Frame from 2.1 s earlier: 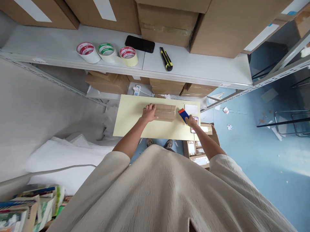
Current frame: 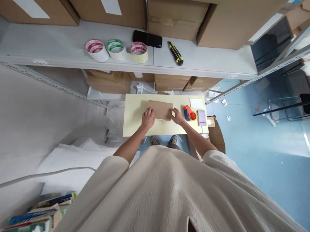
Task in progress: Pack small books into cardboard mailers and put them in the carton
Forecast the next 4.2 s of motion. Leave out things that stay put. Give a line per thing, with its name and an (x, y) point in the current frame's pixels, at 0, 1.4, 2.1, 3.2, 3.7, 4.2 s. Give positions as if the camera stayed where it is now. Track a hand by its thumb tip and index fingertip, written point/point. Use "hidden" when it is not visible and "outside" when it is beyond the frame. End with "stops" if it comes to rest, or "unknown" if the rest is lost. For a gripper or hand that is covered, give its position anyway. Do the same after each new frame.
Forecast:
orange and blue tape dispenser: (189, 113) (178, 102) (170, 108) (185, 120) (179, 122) hidden
left hand: (154, 117)/(155, 110) (163, 116)/(164, 109) (163, 103)/(160, 102) (177, 105)/(176, 99) (177, 108)/(175, 103) (174, 110)/(176, 107)
right hand: (169, 117)/(169, 109) (175, 109)/(180, 104) (171, 115)/(174, 108) (183, 127)/(186, 124) (178, 127)/(179, 125) unknown

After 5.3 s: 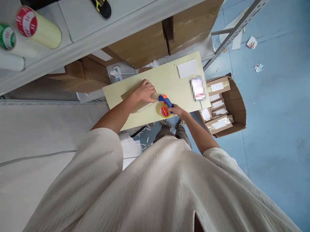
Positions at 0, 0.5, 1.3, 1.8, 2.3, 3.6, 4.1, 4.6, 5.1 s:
small brown cardboard mailer: hidden (142, 99) (144, 97) (144, 92) (141, 88) (143, 85) (144, 87) (145, 86) (145, 89)
orange and blue tape dispenser: (165, 105) (170, 104) (175, 108) (171, 104) (177, 110) hidden (171, 111) (171, 107) (173, 112)
right hand: (166, 111)/(167, 109) (170, 109)/(172, 107) (175, 113)/(176, 110) (171, 110)/(172, 107) (177, 115)/(178, 113) unknown

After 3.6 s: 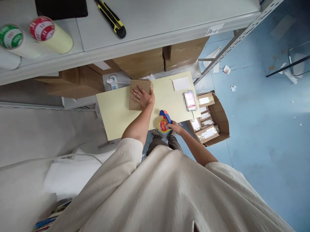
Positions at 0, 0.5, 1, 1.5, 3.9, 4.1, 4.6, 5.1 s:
small brown cardboard mailer: (141, 95) (142, 96) (144, 96) (144, 98) (145, 105) stops
orange and blue tape dispenser: hidden (167, 120) (167, 116) (169, 122) (172, 51) (172, 18) (168, 12) (168, 7)
left hand: (156, 91)/(152, 88) (150, 108)/(149, 93) (154, 104)/(150, 92) (156, 98)/(148, 90) (143, 114)/(142, 104) stops

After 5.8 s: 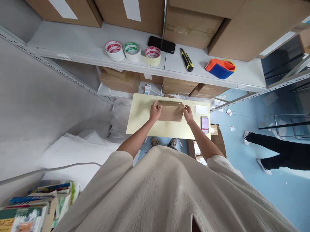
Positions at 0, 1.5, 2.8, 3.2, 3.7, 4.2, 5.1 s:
white shipping label: (201, 110) (201, 110) (201, 108) (213, 107) (214, 110) (217, 113) (198, 102)
left hand: (160, 107)/(157, 101) (183, 112)/(188, 109) (191, 118)/(193, 117) (198, 116)/(200, 113) (199, 115)/(202, 107) (201, 115)/(203, 108) (192, 104)/(190, 101)
right hand: (181, 107)/(183, 105) (197, 115)/(196, 115) (200, 109)/(198, 109) (214, 111)/(216, 109) (218, 110)/(218, 112) (221, 113)/(222, 117) (200, 102)/(200, 101)

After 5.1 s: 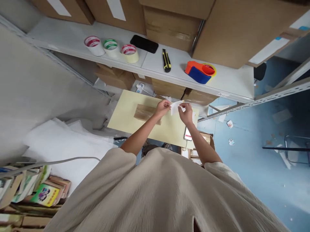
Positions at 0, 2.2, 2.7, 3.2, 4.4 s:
white shipping label: (176, 106) (112, 105) (120, 98) (117, 99) (147, 113)
left hand: (171, 107)/(170, 104) (109, 108)/(104, 107) (86, 112)/(85, 110) (95, 108)/(93, 106) (140, 114)/(138, 111)
right hand: (179, 106)/(180, 106) (116, 100)/(121, 102) (123, 94)/(127, 96) (121, 97)/(125, 98) (155, 119)/(154, 116)

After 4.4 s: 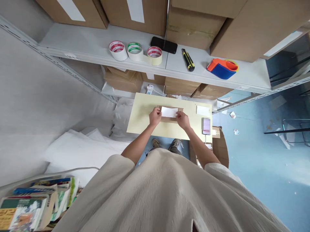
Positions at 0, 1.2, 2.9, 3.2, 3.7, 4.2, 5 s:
small brown cardboard mailer: (169, 115) (169, 114) (241, 152) (239, 153) (230, 157) (224, 158) (220, 161)
white shipping label: (170, 112) (170, 112) (240, 151) (237, 152) (228, 157) (224, 158) (220, 160)
left hand: (162, 114)/(160, 111) (163, 115)/(159, 106) (228, 151)/(231, 140) (224, 149)/(223, 140) (220, 152)/(220, 146) (216, 156)/(216, 150) (213, 155)/(213, 154)
right hand: (177, 117)/(175, 115) (176, 117)/(181, 110) (248, 160)/(246, 159) (247, 160)/(244, 160) (236, 162)/(237, 163) (226, 162)/(224, 163) (217, 164)/(217, 164)

